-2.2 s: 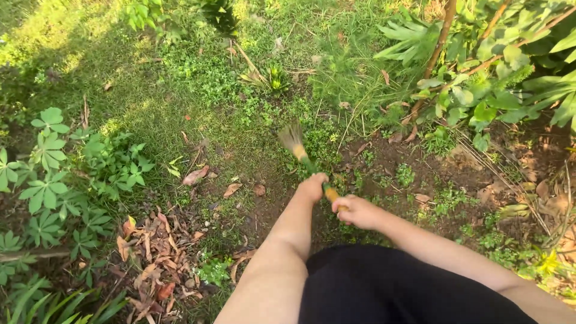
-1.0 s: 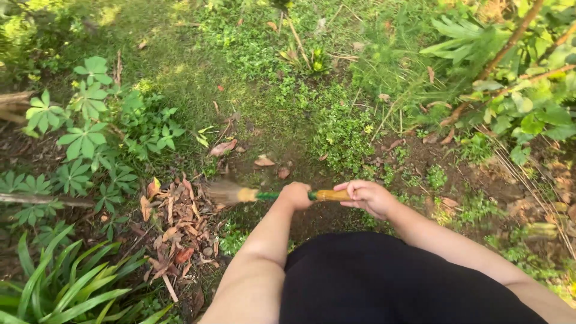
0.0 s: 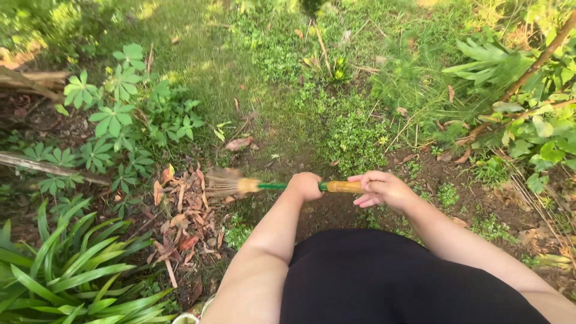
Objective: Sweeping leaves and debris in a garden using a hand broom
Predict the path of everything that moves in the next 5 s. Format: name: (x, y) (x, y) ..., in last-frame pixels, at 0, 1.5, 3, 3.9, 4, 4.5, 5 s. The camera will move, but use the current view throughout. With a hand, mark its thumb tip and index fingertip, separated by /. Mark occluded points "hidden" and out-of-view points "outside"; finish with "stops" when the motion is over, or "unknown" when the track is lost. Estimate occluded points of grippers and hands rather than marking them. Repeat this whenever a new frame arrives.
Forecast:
hand broom with green and tan handle: (283, 186) (526, 200) (371, 185) (293, 174) (285, 169) (305, 89) (273, 123)
left hand: (322, 193)/(318, 190) (426, 192)/(419, 174) (297, 209)/(284, 198) (225, 206)/(214, 203) (225, 198)/(212, 193) (235, 174)/(222, 175) (241, 187)/(227, 193)
right hand: (364, 187)/(358, 192) (556, 238)/(540, 223) (406, 221)/(395, 203) (324, 196)/(318, 192) (323, 183)/(315, 177) (326, 113)/(321, 109) (328, 116)/(306, 115)

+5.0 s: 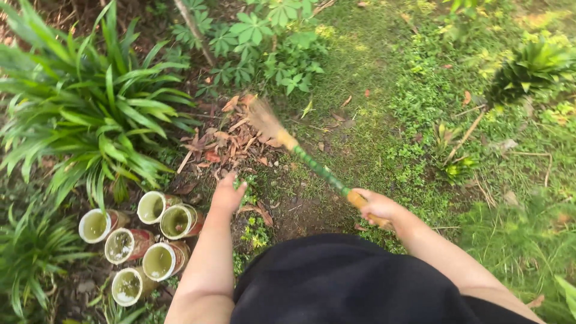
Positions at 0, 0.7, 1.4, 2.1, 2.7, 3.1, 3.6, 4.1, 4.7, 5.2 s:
hand broom with green and tan handle: (320, 169) (307, 167) (297, 196) (296, 210) (222, 240) (206, 260) (235, 314) outside (260, 263) (244, 226)
left hand: (246, 185)/(235, 176) (217, 234)/(204, 225) (163, 298)/(153, 290) outside outside outside (249, 304)/(244, 297) outside outside outside
right hand: (363, 216)/(353, 191) (326, 194)/(325, 192) (298, 217)/(300, 216) (309, 245)/(310, 247) (259, 276)/(256, 262) (245, 288)/(235, 279) (265, 302)/(280, 298) (270, 319)/(254, 316) (284, 250)/(284, 249) (264, 222)/(268, 222)

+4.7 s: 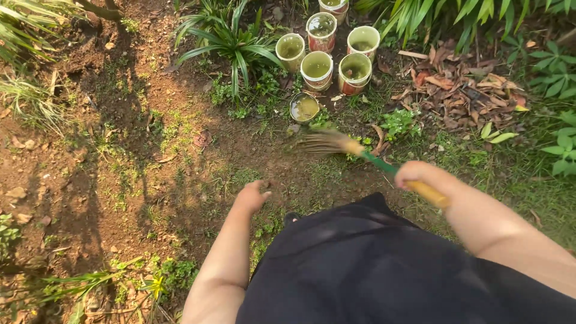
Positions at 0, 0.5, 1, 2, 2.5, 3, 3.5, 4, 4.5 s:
hand broom with green and tan handle: (382, 164) (437, 142) (385, 188) (481, 163) (479, 113) (312, 128) (199, 167) (147, 109) (57, 55)
left hand: (270, 193)/(263, 183) (253, 183)/(247, 176) (293, 152)/(288, 142) (311, 145)/(304, 134) (284, 165)/(276, 156) (227, 168)/(222, 160) (156, 212)/(153, 209) (110, 172)/(105, 169) (71, 69)/(68, 66)
right hand: (402, 186)/(401, 185) (447, 162)/(448, 165) (406, 216)/(404, 195) (482, 197)/(487, 201) (469, 143)/(472, 143) (338, 158)/(340, 141) (224, 178)/(225, 172) (169, 115)/(174, 110) (46, 33)/(57, 47)

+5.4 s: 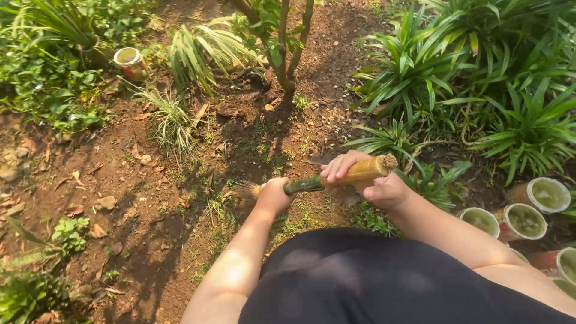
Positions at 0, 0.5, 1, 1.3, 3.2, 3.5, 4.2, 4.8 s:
hand broom with green and tan handle: (304, 185) (331, 123) (384, 36) outside outside outside outside outside
left hand: (293, 195)/(290, 191) (315, 142)/(312, 138) (362, 72)/(354, 69) (354, 23)/(351, 17) (270, 14)/(279, 7) outside outside outside
right hand: (367, 200)/(340, 178) (373, 113)/(370, 108) outside outside outside outside outside outside

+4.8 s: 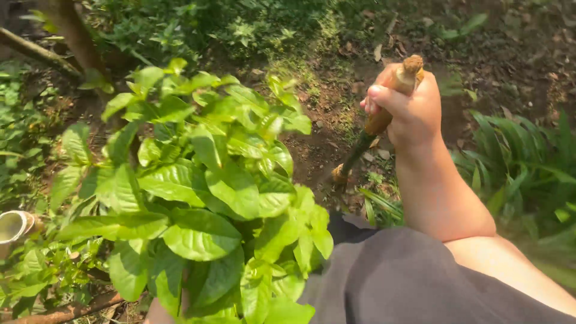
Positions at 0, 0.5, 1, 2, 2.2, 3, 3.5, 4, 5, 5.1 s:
hand broom with green and tan handle: (364, 142) (294, 41) outside outside outside outside (509, 20) outside outside outside
right hand: (374, 89)/(377, 95) outside outside outside outside (472, 8)/(474, 17) (499, 30)/(498, 34) outside/(492, 3) outside outside

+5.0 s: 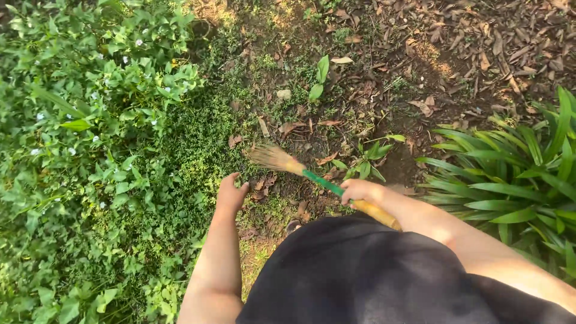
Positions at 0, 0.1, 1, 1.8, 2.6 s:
hand broom with green and tan handle: (324, 184) (342, 170) (339, 156) (390, 125) (330, 66)
left hand: (248, 184)/(238, 175) (239, 186)/(229, 176) (236, 168)/(228, 158) (298, 119)/(289, 111) (308, 56)/(305, 46)
right hand: (346, 198)/(344, 184) (357, 187)/(360, 179) (354, 171)/(361, 158) (405, 141)/(411, 135) (350, 83)/(354, 65)

